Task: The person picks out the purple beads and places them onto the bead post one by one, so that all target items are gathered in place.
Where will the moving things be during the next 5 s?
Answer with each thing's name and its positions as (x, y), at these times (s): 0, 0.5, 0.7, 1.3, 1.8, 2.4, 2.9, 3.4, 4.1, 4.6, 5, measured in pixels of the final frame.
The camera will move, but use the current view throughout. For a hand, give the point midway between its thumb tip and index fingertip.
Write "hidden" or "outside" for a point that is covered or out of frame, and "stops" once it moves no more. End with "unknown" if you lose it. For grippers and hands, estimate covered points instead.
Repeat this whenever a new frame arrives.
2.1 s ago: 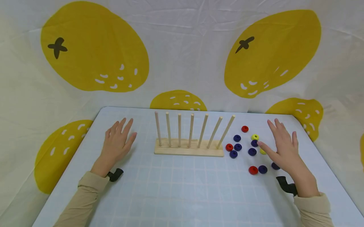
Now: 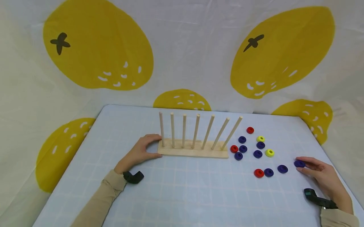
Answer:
purple bead: (299, 163) (299, 163) (299, 163) (300, 160) (300, 156) (297, 150) (293, 143) (289, 136) (282, 126) (275, 120) (268, 114)
right hand: (297, 164) (297, 163) (298, 162) (299, 160) (298, 156) (295, 149) (293, 143) (290, 136) (282, 126) (275, 120) (269, 114)

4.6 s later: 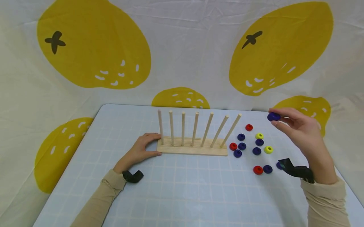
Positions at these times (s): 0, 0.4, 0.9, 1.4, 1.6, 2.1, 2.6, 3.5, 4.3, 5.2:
purple bead: (274, 117) (267, 111) (255, 107) (234, 102) (227, 101) (209, 99) (193, 96) (165, 100) (159, 108) (162, 143)
right hand: (274, 117) (267, 112) (253, 106) (234, 102) (226, 101) (207, 98) (189, 96) (162, 101) (158, 108) (156, 112)

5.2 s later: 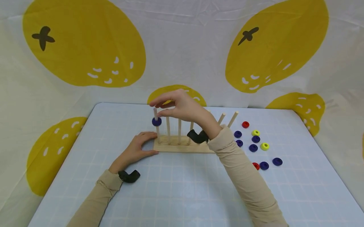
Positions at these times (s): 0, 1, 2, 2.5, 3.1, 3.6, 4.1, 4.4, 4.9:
right hand: (152, 111) (160, 98) (201, 88) (226, 88) (256, 96) (258, 113) (246, 131) (242, 140) (241, 145)

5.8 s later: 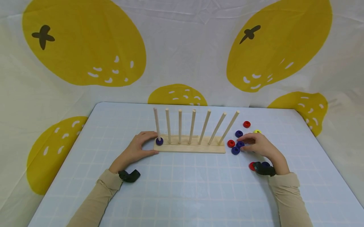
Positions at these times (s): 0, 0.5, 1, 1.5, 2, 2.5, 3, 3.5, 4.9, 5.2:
purple bead: (240, 144) (242, 143) (243, 140) (244, 136) (246, 128) (248, 123) (250, 112) (249, 103) (220, 84) (211, 82)
right hand: (240, 146) (241, 143) (243, 141) (244, 136) (245, 129) (249, 123) (252, 112) (249, 102) (220, 83) (210, 81)

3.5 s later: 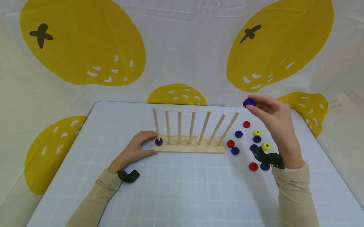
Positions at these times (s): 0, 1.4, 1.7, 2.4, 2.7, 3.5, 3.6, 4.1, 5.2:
purple bead: (249, 103) (221, 84) (212, 81) (186, 82) (173, 84) (156, 104) (156, 105) (155, 109) (159, 138)
right hand: (250, 102) (220, 83) (210, 81) (184, 81) (171, 83) (153, 105) (153, 106) (151, 110) (155, 101)

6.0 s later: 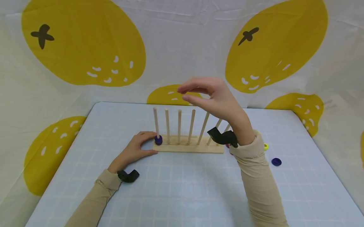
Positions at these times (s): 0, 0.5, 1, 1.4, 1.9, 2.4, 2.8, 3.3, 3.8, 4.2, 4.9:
purple bead: hidden (234, 150) (234, 150) (234, 150) (234, 150) (234, 150) (234, 150) (234, 150) (235, 150) (237, 147) (238, 143)
right hand: (181, 95) (207, 98) (240, 97) (248, 105) (239, 124) (236, 143) (234, 150) (234, 152) (235, 152) (237, 149) (239, 145)

